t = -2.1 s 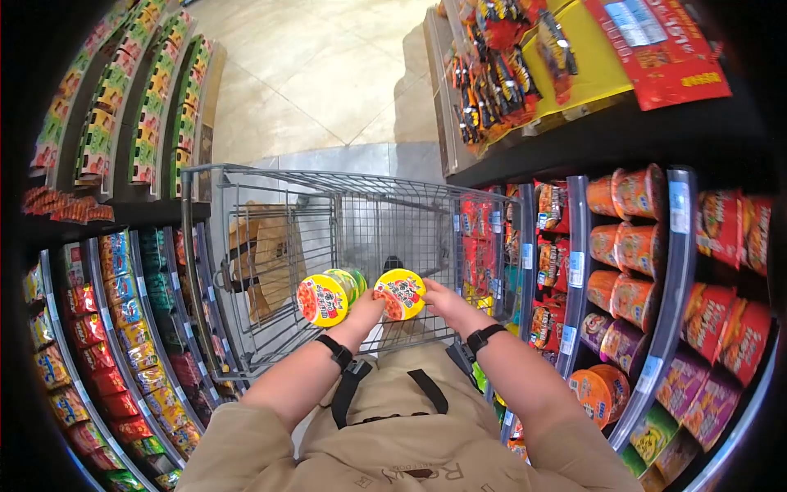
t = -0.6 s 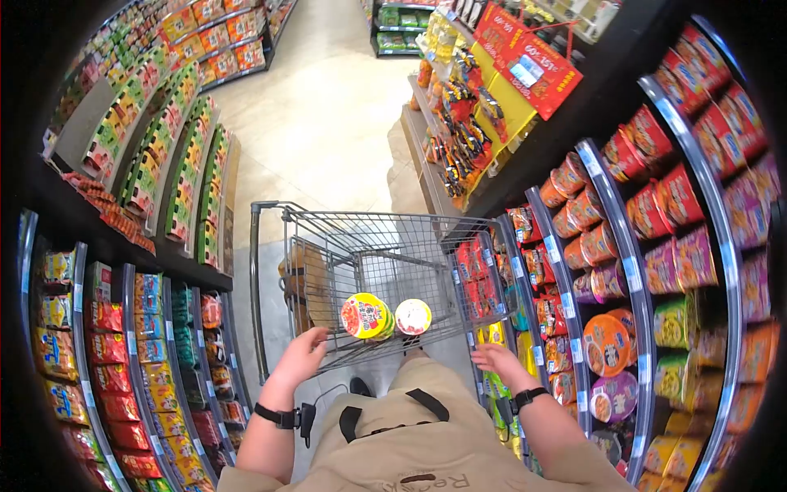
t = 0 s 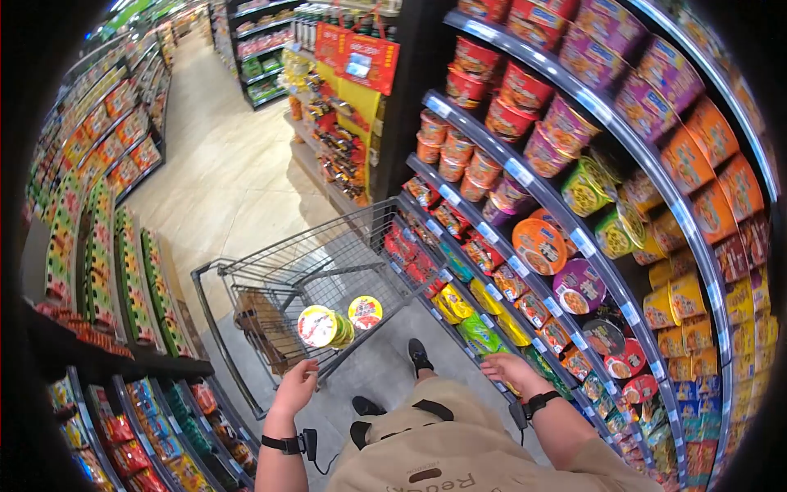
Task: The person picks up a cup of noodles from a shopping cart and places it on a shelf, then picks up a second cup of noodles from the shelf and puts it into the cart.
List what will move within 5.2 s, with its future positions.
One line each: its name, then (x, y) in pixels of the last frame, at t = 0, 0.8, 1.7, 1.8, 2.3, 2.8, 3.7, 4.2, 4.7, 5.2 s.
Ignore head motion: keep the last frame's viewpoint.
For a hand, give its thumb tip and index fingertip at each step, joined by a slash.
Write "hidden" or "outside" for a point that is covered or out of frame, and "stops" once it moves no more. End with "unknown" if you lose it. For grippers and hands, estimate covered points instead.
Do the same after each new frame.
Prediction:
green and yellow striped noodle cup: (620, 231) (620, 231) (627, 246) (625, 239) (558, 237) (449, 278) (305, 338) (348, 291) (367, 307) (363, 306)
left hand: (314, 377)/(315, 363) (561, 241)/(571, 231) (614, 249)/(623, 215) (605, 250)/(615, 215) (538, 269)/(528, 233) (428, 329)/(404, 283) (296, 383)/(279, 349) (335, 314)/(336, 312) (362, 326)/(357, 331) (361, 326)/(356, 330)
right hand: (493, 361)/(485, 359) (641, 286)/(638, 274) (647, 294)/(642, 266) (652, 292)/(643, 258) (612, 285)/(584, 253) (532, 301)/(488, 281) (356, 328)/(336, 306) (375, 271)/(366, 272) (378, 289)/(375, 294) (373, 288)/(369, 295)

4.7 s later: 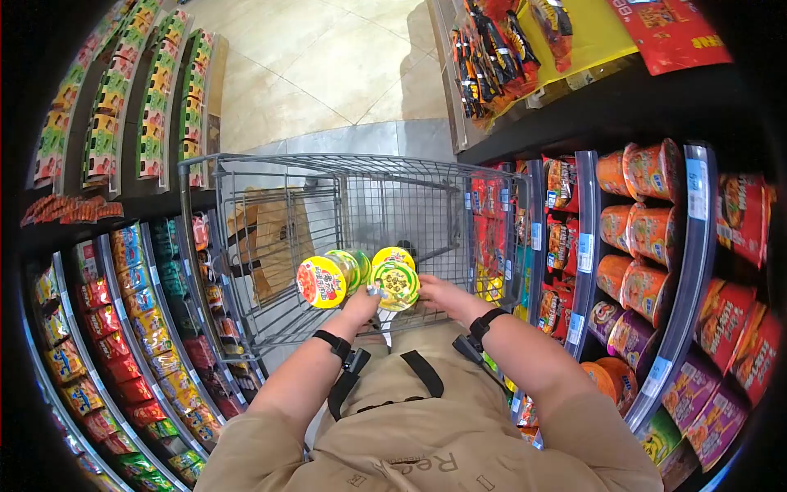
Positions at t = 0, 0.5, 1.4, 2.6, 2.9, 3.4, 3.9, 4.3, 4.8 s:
green and yellow striped noodle cup: (660, 434) (660, 434) (660, 434) (660, 434) (660, 434) (647, 430) (640, 452) (591, 435) (365, 402)
left hand: (376, 296)/(370, 289) (376, 295)/(371, 284) (296, 339)/(302, 326) (450, 366)/(461, 352) (598, 429)/(612, 418) (638, 451)/(671, 433) (615, 483)/(656, 476) outside/(577, 481) (288, 459)/(285, 436)
right hand: (416, 291)/(412, 279) (413, 276)/(407, 268) (451, 339)/(447, 325) (546, 475)/(550, 464) outside/(614, 490) (616, 473)/(639, 460) outside/(643, 469) outside/(611, 480) outside/(387, 460)

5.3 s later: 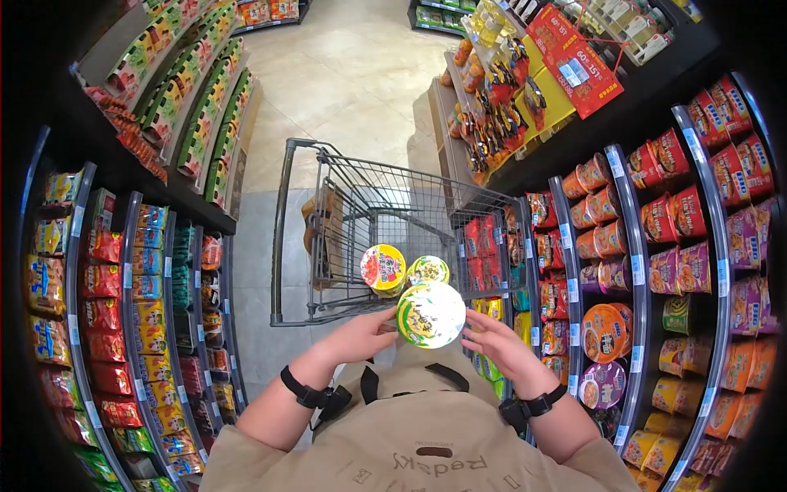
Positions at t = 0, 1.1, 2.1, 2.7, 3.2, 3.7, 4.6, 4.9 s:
yellow noodle cup with tomato picture: (382, 268) (387, 265) (416, 260) (472, 292) (532, 411) (563, 468) (658, 415) (653, 414)
green and yellow striped noodle cup: (430, 316) (391, 230) stops
left hand: (393, 338)/(401, 306) (381, 250)/(378, 250) (379, 273)/(397, 233) (461, 292)/(471, 261) (546, 405)/(545, 388) (566, 477)/(576, 450) (649, 424)/(672, 395) (650, 415)/(668, 392)
right hand: (474, 334)/(464, 312) (475, 260)/(466, 262) (441, 255)/(435, 257) (498, 320)/(500, 300) (536, 448)/(544, 425) outside/(562, 485) (652, 457)/(654, 438) (651, 448)/(653, 433)

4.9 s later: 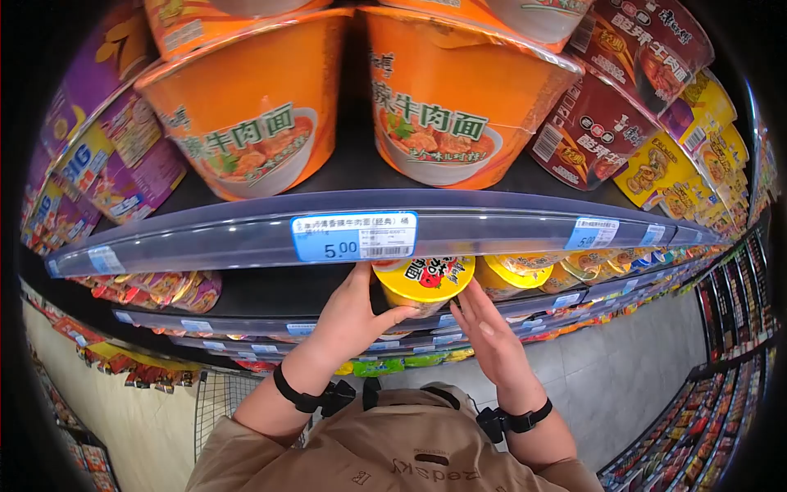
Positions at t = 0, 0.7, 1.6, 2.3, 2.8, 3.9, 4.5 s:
green and yellow striped noodle cup: (277, 464) (277, 464) (277, 464) (277, 464) (277, 464) (271, 466) outside
left hand: (411, 311)/(380, 251) (400, 328)/(364, 268) outside outside outside (267, 480)/(270, 475) outside
right hand: (486, 323)/(469, 275) (507, 382)/(486, 350) (495, 446)/(481, 439) outside outside (266, 458)/(274, 457) outside

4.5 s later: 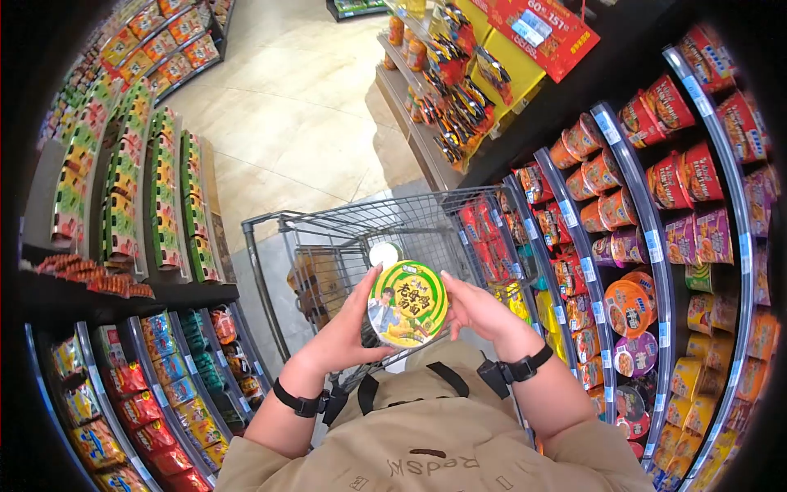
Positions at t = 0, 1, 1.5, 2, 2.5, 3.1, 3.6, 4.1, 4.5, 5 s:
green and yellow striped noodle cup: (408, 305) (531, 383) (638, 398) (681, 382) (696, 347) (681, 346) (691, 339) stops
left hand: (391, 349)/(378, 268) (523, 395)/(509, 324) (633, 408)/(643, 362) (666, 400)/(691, 361) (687, 353)/(706, 319) (675, 349)/(690, 323) (667, 356)/(695, 328) (619, 353)/(642, 326) (528, 362)/(545, 328) (341, 362)/(325, 325)
right hand: (444, 272)/(423, 293) (553, 387)/(539, 360) (638, 412)/(641, 389) (666, 406)/(682, 380) (689, 367)/(701, 355) (668, 400)/(677, 383) (644, 429)/(649, 418) (633, 404)/(632, 394) (611, 381)/(607, 370) (499, 366)/(486, 352)

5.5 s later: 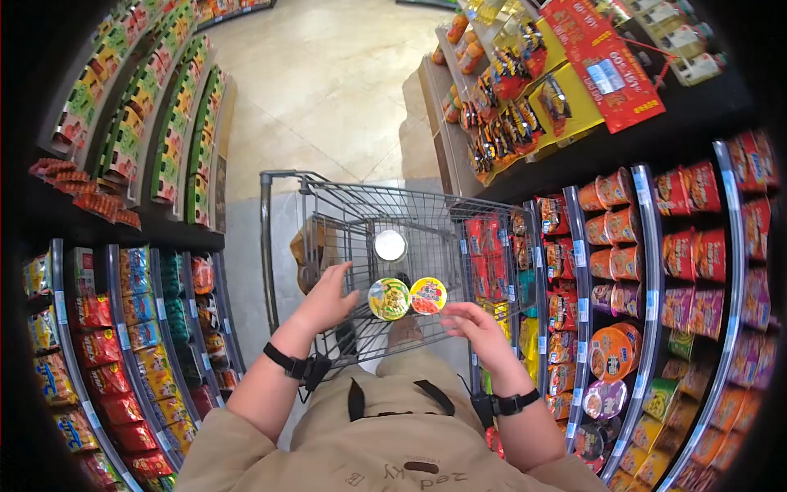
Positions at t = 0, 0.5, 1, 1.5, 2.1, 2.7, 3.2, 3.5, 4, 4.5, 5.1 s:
green and yellow striped noodle cup: (390, 245) (390, 245) (393, 246) (403, 222) (389, 229) (423, 350) (512, 391) (561, 423) (607, 443) (637, 420) (675, 369)
left hand: (355, 293)/(346, 263) (381, 253)/(369, 247) (388, 251)/(374, 244) (407, 259)/(388, 232) (383, 267)/(360, 222) (396, 399)/(401, 304) (509, 414)/(515, 343) (559, 441)/(577, 389) (591, 449)/(623, 427) (620, 420)/(640, 402) (658, 372)/(679, 352)
right hand: (456, 319)/(447, 308) (426, 248)/(426, 251) (401, 261)/(404, 243) (417, 229)/(422, 229) (417, 246)/(424, 225) (431, 385)/(453, 324) (517, 414)/(528, 383) (555, 442)/(563, 423) (588, 474)/(608, 452) (619, 463)/(642, 438) (656, 412)/(673, 389)

